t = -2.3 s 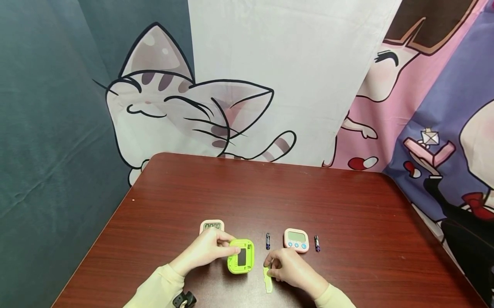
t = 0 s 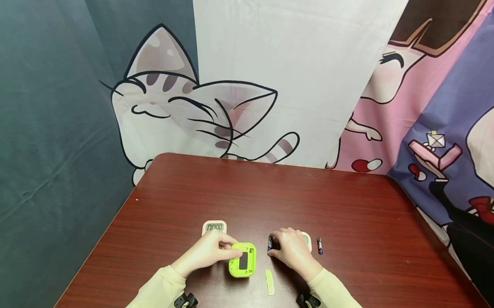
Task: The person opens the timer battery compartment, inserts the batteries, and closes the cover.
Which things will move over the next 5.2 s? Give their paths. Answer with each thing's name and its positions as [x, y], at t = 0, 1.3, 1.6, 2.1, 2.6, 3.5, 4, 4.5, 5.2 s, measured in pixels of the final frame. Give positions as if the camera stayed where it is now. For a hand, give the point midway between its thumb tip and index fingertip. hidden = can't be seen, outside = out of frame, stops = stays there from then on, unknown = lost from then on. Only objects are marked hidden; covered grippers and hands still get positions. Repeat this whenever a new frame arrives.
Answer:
lime green digital timer: [242, 259] [242, 256] [242, 256] [243, 257] [244, 257] [244, 259] [245, 262] [245, 269] [247, 266]
dark blue AAA battery: [270, 244] [261, 250] [258, 255] [254, 263] [254, 269] [254, 263] [255, 266] [255, 271] [256, 267]
right hand: [269, 247] [260, 255] [257, 261] [252, 269] [252, 273] [252, 267] [252, 262] [251, 270] [249, 269]

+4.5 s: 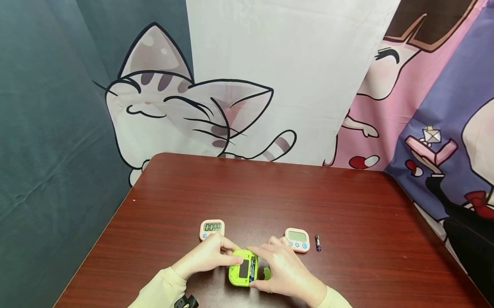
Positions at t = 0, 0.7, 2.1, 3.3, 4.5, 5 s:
right hand: [248, 269] [247, 268] [246, 261] [260, 276] [266, 276] [262, 268]

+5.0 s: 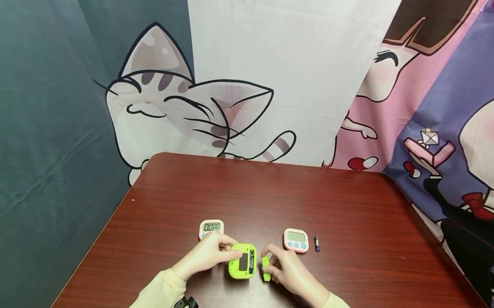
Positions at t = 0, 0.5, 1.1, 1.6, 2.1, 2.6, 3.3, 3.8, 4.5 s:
lime green digital timer: [242, 261] [241, 262] [242, 264] [244, 268] [245, 275] [246, 280] [245, 271] [246, 268] [248, 267]
lime green battery cover: [266, 269] [261, 269] [256, 269] [254, 273] [254, 276] [256, 282] [254, 272] [255, 268] [258, 269]
left hand: [242, 255] [240, 257] [241, 259] [243, 262] [245, 270] [245, 275] [245, 264] [246, 262] [249, 262]
right hand: [261, 268] [256, 267] [254, 267] [253, 266] [251, 274] [252, 280] [251, 269] [252, 267] [254, 264]

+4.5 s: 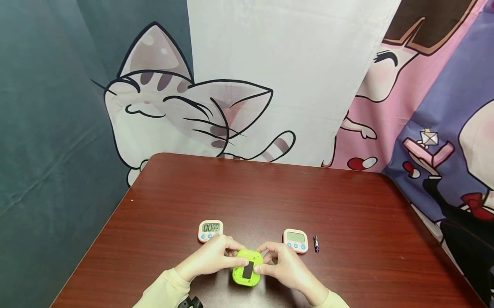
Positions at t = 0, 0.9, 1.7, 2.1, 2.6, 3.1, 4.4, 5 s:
lime green digital timer: [248, 268] [246, 266] [247, 265] [247, 268] [248, 269] [249, 266] [253, 252] [252, 251]

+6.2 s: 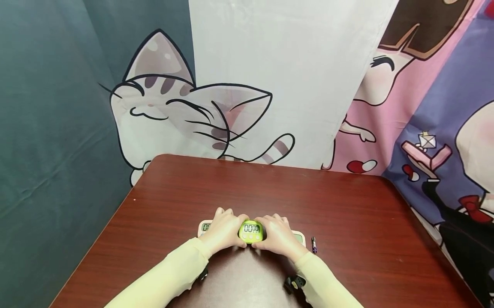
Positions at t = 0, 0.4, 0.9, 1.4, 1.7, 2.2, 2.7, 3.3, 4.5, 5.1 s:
pale pink digital timer: [299, 239] [299, 239] [299, 239] [299, 239] [299, 239] [299, 239] [299, 239] [294, 241] [290, 235] [290, 232]
left hand: [246, 236] [244, 236] [243, 236] [248, 230] [256, 230] [273, 233] [284, 239] [288, 244] [286, 238] [286, 233]
right hand: [253, 235] [251, 235] [250, 235] [254, 229] [265, 232] [288, 242] [297, 247] [298, 246] [296, 241] [296, 235]

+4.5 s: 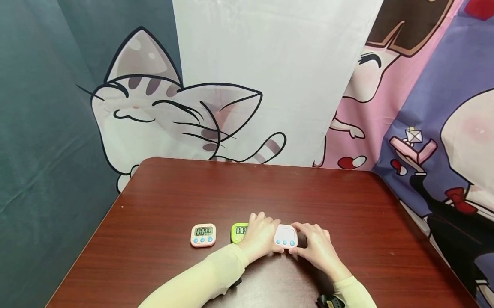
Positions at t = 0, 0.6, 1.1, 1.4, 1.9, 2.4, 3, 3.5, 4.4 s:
left hand: [281, 238] [281, 233] [284, 235] [286, 235] [286, 234] [288, 235] [286, 229] [280, 227] [278, 234]

